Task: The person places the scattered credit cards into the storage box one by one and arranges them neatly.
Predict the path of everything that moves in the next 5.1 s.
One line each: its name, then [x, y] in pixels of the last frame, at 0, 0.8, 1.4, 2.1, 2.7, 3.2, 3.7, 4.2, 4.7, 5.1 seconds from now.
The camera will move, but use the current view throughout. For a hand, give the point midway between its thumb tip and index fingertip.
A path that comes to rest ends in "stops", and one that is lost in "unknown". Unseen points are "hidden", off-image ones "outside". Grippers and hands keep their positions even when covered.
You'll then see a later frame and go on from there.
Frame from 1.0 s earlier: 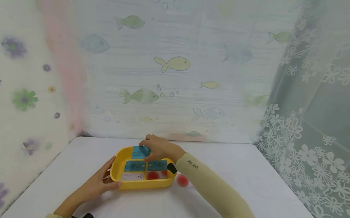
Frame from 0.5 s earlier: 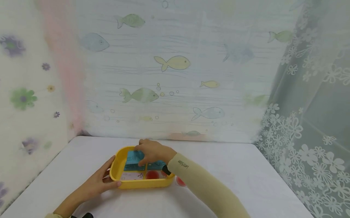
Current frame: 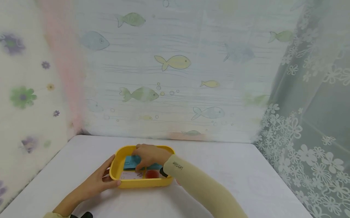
teal VIP card: [135, 162] [134, 162] [134, 163] [133, 153] stops
left hand: [117, 167] [117, 166] [117, 165] [117, 161] [117, 157] [117, 157] [117, 157] stops
right hand: [132, 164] [132, 164] [133, 165] [133, 157] [141, 153] [153, 150] [166, 151] [173, 153] [177, 160] [176, 166]

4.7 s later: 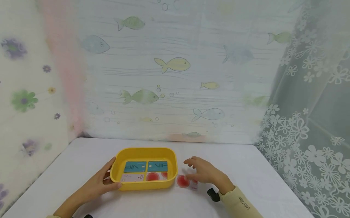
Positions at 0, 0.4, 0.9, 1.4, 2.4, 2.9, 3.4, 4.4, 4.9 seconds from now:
white card with red circles: [186, 182] [186, 182] [187, 181] [189, 179] [186, 175] [184, 174] [184, 175] [187, 175] [188, 172]
right hand: [183, 171] [183, 177] [183, 179] [187, 179] [188, 178] [185, 176] [184, 178] [185, 178] [187, 176]

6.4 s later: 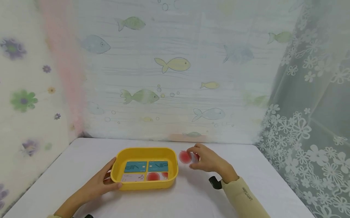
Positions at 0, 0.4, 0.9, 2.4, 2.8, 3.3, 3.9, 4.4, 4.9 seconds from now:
white card with red circles: [189, 157] [179, 154] [169, 156] [157, 164] [156, 164] [157, 165] stops
right hand: [187, 160] [177, 157] [167, 158] [155, 167] [154, 167] [156, 168] stops

